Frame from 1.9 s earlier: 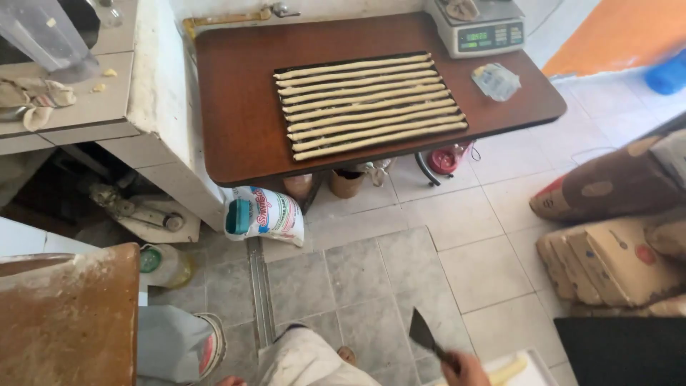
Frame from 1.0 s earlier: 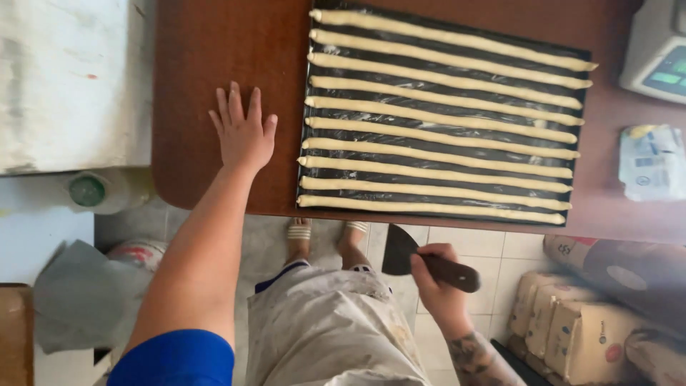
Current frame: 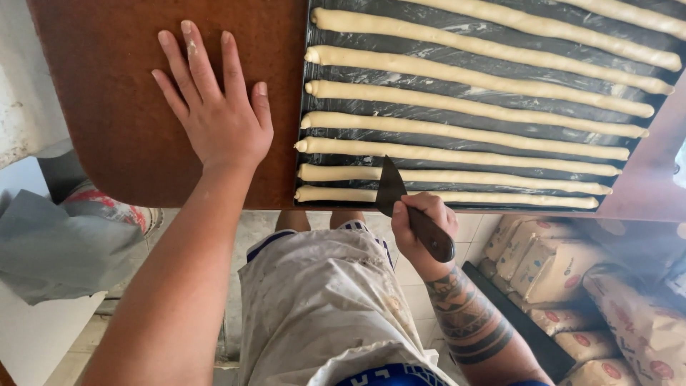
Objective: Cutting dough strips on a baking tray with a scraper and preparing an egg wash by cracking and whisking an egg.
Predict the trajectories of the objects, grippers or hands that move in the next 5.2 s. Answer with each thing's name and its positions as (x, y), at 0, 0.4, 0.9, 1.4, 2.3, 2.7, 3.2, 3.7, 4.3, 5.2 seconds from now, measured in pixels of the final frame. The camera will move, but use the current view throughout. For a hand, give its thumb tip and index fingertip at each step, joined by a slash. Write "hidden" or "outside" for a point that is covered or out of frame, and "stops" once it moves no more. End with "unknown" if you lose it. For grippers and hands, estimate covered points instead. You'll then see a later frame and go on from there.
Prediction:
metal scraper with dark wooden handle: (411, 212) (407, 210) (409, 210) (409, 209) (417, 206) (422, 161) (443, 150) (434, 98) (464, 32) outside
right hand: (399, 205)/(407, 201) (396, 202)/(404, 200) (398, 204)/(406, 200) (398, 202)/(406, 201) (407, 200)/(413, 195) (412, 152)/(420, 150) (435, 136)/(440, 136) (423, 84)/(429, 87) (457, 15)/(462, 16) outside

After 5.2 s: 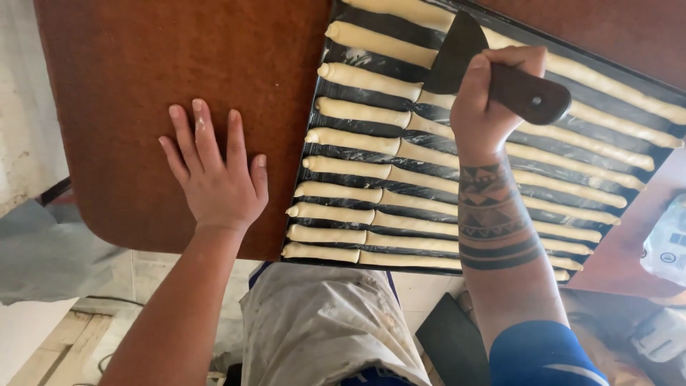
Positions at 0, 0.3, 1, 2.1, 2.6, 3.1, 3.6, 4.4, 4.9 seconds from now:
metal scraper with dark wooden handle: (488, 75) (488, 55) (456, 302) (471, 287) (473, 288) (474, 284) (461, 279) (483, 234) (522, 200)
left hand: (258, 153)/(236, 109) (260, 153)/(236, 108) (271, 164)/(242, 114) (272, 165)/(242, 117) (273, 165)/(243, 116) (270, 162)/(246, 117) (273, 162)/(244, 115) (280, 164)/(250, 115) (281, 160)/(247, 113)
right hand: (487, 56)/(490, 60) (483, 34)/(482, 38) (446, 296)/(452, 289) (462, 279)/(465, 276) (466, 279)/(470, 276) (466, 276)/(469, 276) (453, 266)/(456, 269) (473, 223)/(479, 222) (516, 188)/(518, 186)

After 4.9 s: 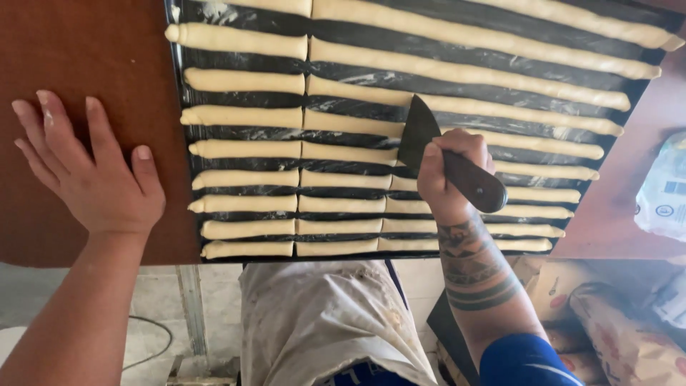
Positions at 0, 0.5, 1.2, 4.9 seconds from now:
metal scraper with dark wooden handle: (445, 160) (486, 134) (510, 64) (492, 264)
right hand: (433, 145)/(440, 144) (478, 116)/(479, 117) (495, 41)/(495, 42) (482, 252)/(483, 254)

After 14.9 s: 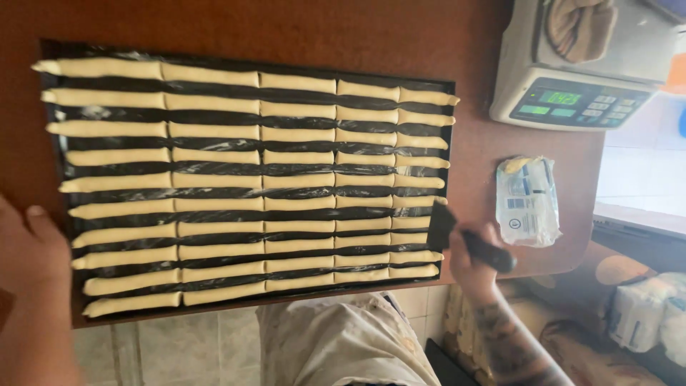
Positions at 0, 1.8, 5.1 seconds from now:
metal scraper with dark wooden handle: (463, 238) (560, 247) hidden
right hand: (457, 231)/(458, 228) (587, 258)/(570, 246) outside

